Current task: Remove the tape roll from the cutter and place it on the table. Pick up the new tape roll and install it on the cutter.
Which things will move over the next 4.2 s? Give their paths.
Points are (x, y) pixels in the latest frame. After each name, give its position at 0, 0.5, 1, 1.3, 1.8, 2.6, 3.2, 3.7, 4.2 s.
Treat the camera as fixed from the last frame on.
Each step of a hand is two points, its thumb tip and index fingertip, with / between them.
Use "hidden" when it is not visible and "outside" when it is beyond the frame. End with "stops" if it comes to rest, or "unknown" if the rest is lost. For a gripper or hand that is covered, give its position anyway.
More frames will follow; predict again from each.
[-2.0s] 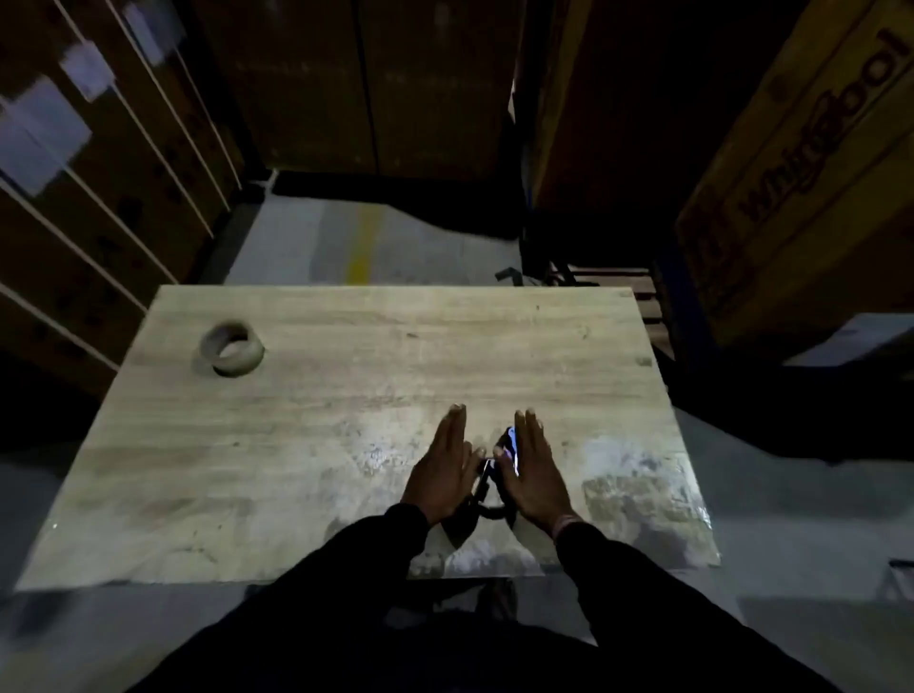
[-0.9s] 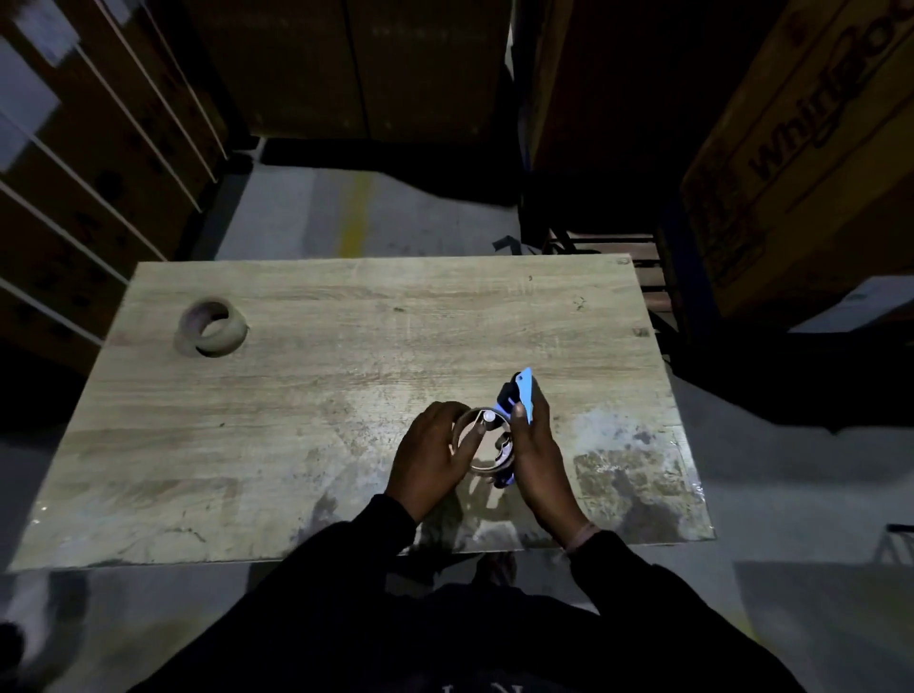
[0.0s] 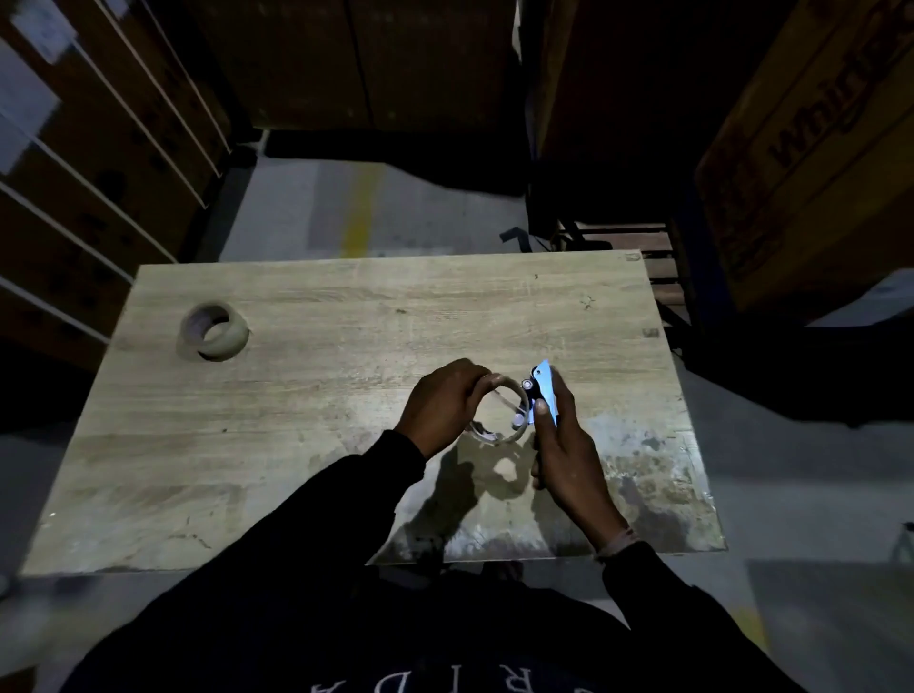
blue handheld tape cutter: (540, 407) (590, 427) (589, 412) (474, 370) (278, 365) (295, 380) (271, 378) (279, 368) (256, 356)
empty brown cardboard tape roll: (496, 409) (512, 318) (508, 331) stops
full clear tape roll: (214, 330) (214, 330) (214, 330) (214, 330) (214, 330) (225, 340) (238, 390) (240, 407) (212, 383)
left hand: (494, 372)/(495, 382) (489, 313)/(489, 322) (491, 331)/(476, 354) (405, 366)/(405, 358) (216, 345)/(217, 337) (202, 346)/(197, 340) (206, 357)/(216, 384) (203, 379)/(226, 392) (149, 354)/(198, 367)
right hand: (534, 404)/(545, 365) (592, 422)/(604, 391) (592, 410)/(602, 374) (477, 365)/(488, 330) (274, 360)/(280, 324) (279, 374)/(309, 343) (255, 382)/(266, 342) (260, 376)/(285, 334) (216, 361)/(270, 330)

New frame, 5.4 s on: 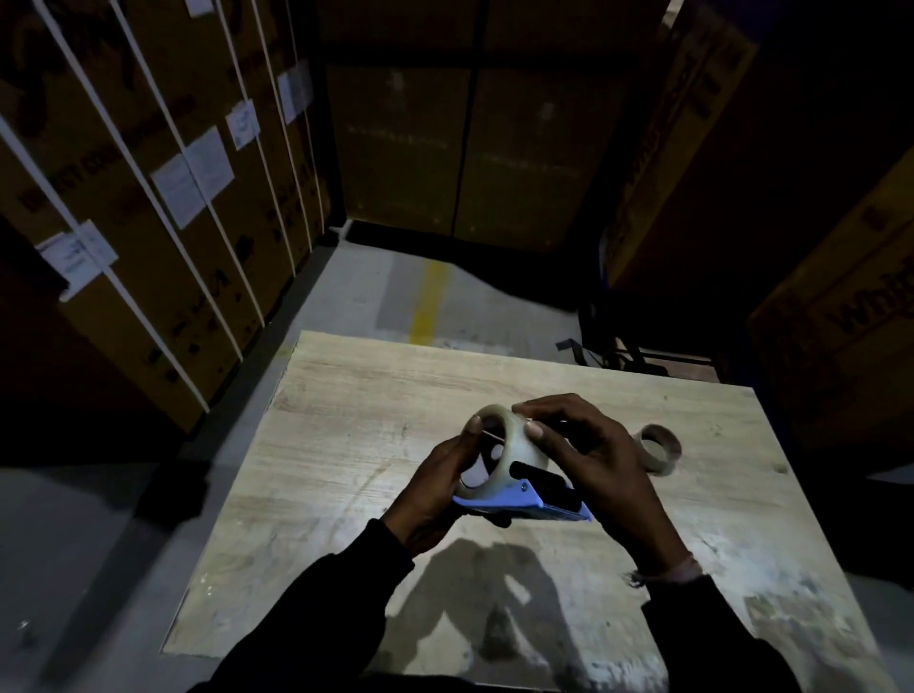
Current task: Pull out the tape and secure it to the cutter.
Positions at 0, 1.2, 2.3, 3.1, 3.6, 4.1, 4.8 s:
blue handheld tape cutter: (523, 499) (507, 579) (488, 523) (478, 500) (485, 483) (487, 468) (493, 468)
full clear tape roll: (503, 451) (500, 511) (477, 480) (468, 467) (465, 456) (467, 455) (467, 448)
left hand: (477, 422)/(513, 441) (483, 462)/(503, 483) (459, 459)/(486, 472) (443, 447)/(468, 471) (446, 451)/(474, 479) (453, 455)/(486, 484) (453, 448)/(488, 475)
right hand: (532, 428)/(522, 416) (555, 415)/(553, 444) (559, 432)/(546, 452) (534, 470)/(525, 474) (543, 479)/(528, 470) (524, 427)/(554, 431) (495, 465)/(539, 395)

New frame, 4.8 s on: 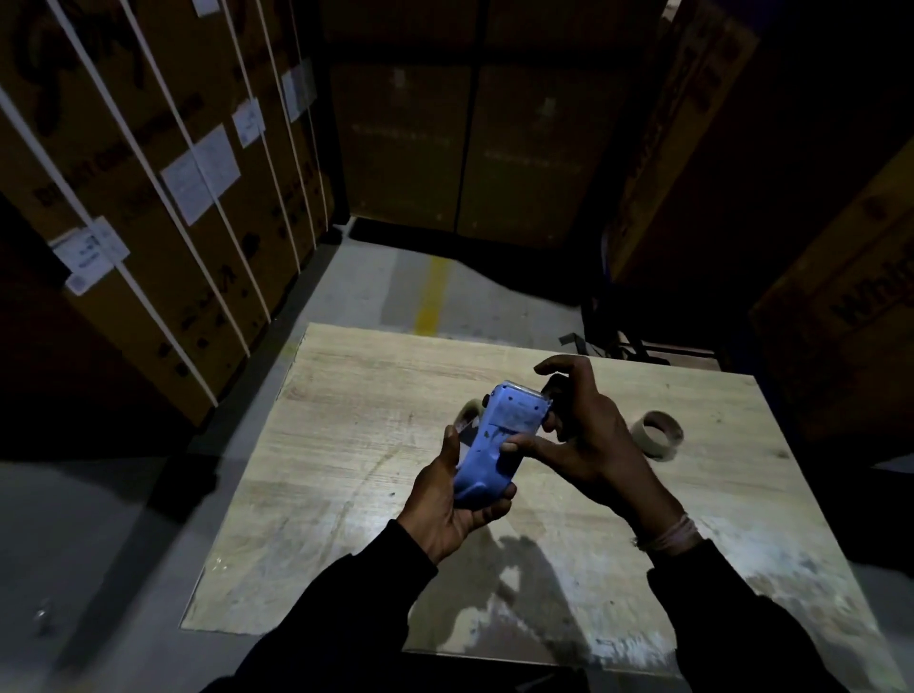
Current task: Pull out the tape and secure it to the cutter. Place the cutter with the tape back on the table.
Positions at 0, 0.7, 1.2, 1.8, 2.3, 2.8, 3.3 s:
blue handheld tape cutter: (498, 444) (535, 415) (554, 405) (591, 412) (591, 481) (576, 515) (581, 521)
full clear tape roll: (473, 426) (484, 413) (519, 450) (553, 440) (569, 501) (564, 543) (566, 547)
left hand: (459, 427)/(493, 454) (460, 398)/(487, 423) (513, 407)/(509, 424) (539, 398)/(529, 430) (557, 470)/(556, 494) (551, 516)/(549, 522) (552, 519)/(546, 519)
right hand: (500, 439)/(542, 373) (509, 410)/(581, 368) (564, 397)/(565, 357) (605, 412)/(608, 374) (599, 474)/(602, 446) (586, 511)/(587, 483) (594, 536)/(594, 508)

